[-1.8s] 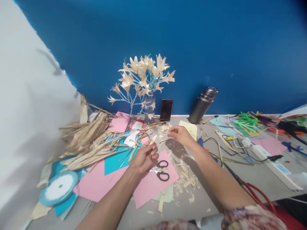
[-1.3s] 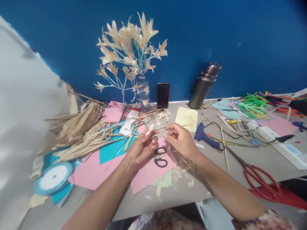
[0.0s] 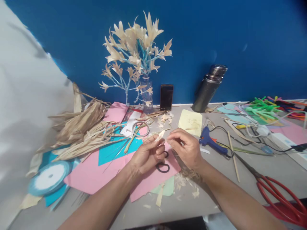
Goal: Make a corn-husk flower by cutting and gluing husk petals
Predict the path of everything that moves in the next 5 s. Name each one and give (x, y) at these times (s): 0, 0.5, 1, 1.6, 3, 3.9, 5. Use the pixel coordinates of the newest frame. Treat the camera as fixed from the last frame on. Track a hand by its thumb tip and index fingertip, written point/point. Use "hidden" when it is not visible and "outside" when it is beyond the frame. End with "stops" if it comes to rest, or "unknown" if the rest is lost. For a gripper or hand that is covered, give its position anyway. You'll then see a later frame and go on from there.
small corn-husk flower: (161, 135) (164, 139) (166, 139) (164, 139) (164, 140) (166, 138) (164, 145)
left hand: (162, 141)/(159, 142) (164, 144)/(162, 146) (165, 144)/(163, 147) (164, 141)/(163, 145) (166, 140)/(162, 144) (165, 143)/(163, 146) (165, 150)/(162, 149)
right hand: (169, 140)/(167, 141) (169, 141)/(167, 144) (169, 142)/(167, 144) (173, 136)/(174, 137) (170, 140)/(168, 141) (168, 143)/(168, 145) (167, 146)/(166, 147)

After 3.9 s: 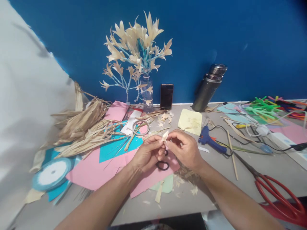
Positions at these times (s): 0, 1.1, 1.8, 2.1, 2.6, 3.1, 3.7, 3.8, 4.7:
small corn-husk flower: (165, 137) (164, 143) (162, 142) (162, 138) (161, 133) (182, 116) (189, 119) (190, 121) (191, 123)
blue hot glue gun: (209, 139) (209, 139) (209, 139) (209, 139) (209, 139) (213, 137) (270, 141) (261, 148) (294, 143)
left hand: (164, 142)/(162, 144) (164, 148)/(161, 147) (163, 147)/(161, 148) (164, 142)/(159, 143) (162, 140)/(158, 142) (182, 120)/(177, 118) (190, 123)/(183, 124) (190, 124)/(183, 125) (191, 126)/(184, 128)
right hand: (167, 141)/(167, 143) (167, 144)/(165, 145) (167, 146)/(166, 145) (176, 143)/(176, 145) (209, 137)/(211, 134) (209, 142)/(210, 139) (263, 159)/(234, 148) (262, 173)/(227, 157) (242, 153)/(248, 140)

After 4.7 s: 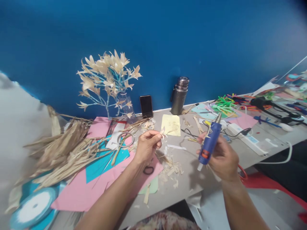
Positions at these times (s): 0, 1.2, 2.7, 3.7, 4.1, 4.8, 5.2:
small corn-husk flower: (163, 133) (169, 138) (175, 151) (158, 161) (157, 160) (164, 168) (163, 170)
blue hot glue gun: (210, 142) (195, 167) (197, 159) (188, 139) (195, 163) (197, 175) (197, 168)
left hand: (162, 135)/(159, 137) (168, 142)/(165, 142) (176, 157)/(175, 159) (160, 161)/(159, 162) (158, 162)/(157, 163) (163, 170)/(161, 172) (163, 172)/(160, 172)
right hand: (198, 150)/(201, 139) (194, 172)/(187, 170) (195, 173)/(187, 161) (189, 147)/(186, 140) (198, 181)/(188, 165) (198, 188)/(187, 176) (197, 176)/(188, 164)

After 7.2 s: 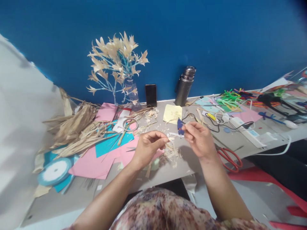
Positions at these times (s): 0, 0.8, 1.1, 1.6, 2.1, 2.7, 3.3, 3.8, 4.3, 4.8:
small corn-husk flower: (170, 140) (166, 138) (165, 138) (166, 139) (163, 135) (161, 147) (162, 152) (156, 142) (155, 135) (156, 136)
left hand: (170, 140)/(167, 142) (165, 135)/(163, 137) (163, 136)/(162, 137) (165, 138)/(164, 139) (161, 138)/(159, 139) (160, 149)/(159, 149) (161, 152)/(161, 152) (158, 145)/(156, 146) (155, 139)/(153, 142) (156, 141)/(155, 144)
right hand: (184, 127)/(185, 130) (174, 135)/(172, 138) (172, 136)/(171, 139) (173, 136)/(172, 139) (175, 135)/(175, 138) (165, 147)/(164, 150) (165, 149)/(163, 151) (161, 144)/(162, 145) (163, 144)/(164, 147) (166, 145)/(165, 148)

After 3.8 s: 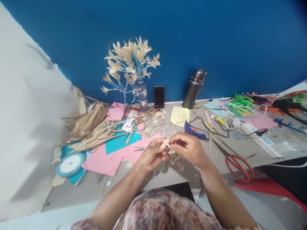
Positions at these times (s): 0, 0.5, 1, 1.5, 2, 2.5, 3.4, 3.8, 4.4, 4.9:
small corn-husk flower: (166, 144) (164, 137) (165, 138) (159, 137) (155, 136) (157, 138) (157, 139) (154, 138) (149, 138) (148, 137)
left hand: (168, 147)/(165, 148) (164, 141)/(162, 143) (165, 143)/(164, 145) (160, 141)/(158, 141) (157, 138)/(156, 139) (158, 140)/(157, 140) (157, 140)/(156, 141) (153, 140)/(151, 142) (148, 137)/(146, 142) (148, 135)/(146, 140)
right hand: (170, 146)/(171, 147) (172, 146)/(173, 149) (174, 147)/(174, 150) (201, 142)/(201, 146) (197, 133)/(197, 133) (198, 127)/(198, 128) (202, 128)/(203, 132) (184, 126)/(184, 129) (162, 119)/(163, 120) (165, 110)/(165, 114)

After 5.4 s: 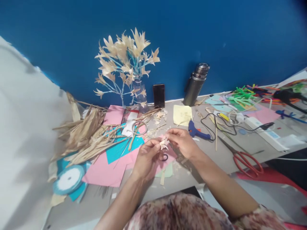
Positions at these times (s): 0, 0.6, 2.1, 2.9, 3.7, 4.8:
small corn-husk flower: (163, 145) (167, 157) (168, 166) (168, 167) (168, 163) (160, 155)
pale corn-husk petal: (164, 137) (167, 151) (174, 165) (173, 165) (171, 160) hidden
left hand: (164, 145)/(160, 147) (164, 159)/(163, 160) (168, 170)/(165, 164) (170, 170)/(166, 164) (170, 166)/(166, 166) (164, 160)/(161, 162)
right hand: (165, 135)/(166, 139) (164, 154)/(163, 153) (179, 168)/(176, 167) (178, 167)/(176, 170) (174, 164)/(174, 167) (169, 162)/(168, 163)

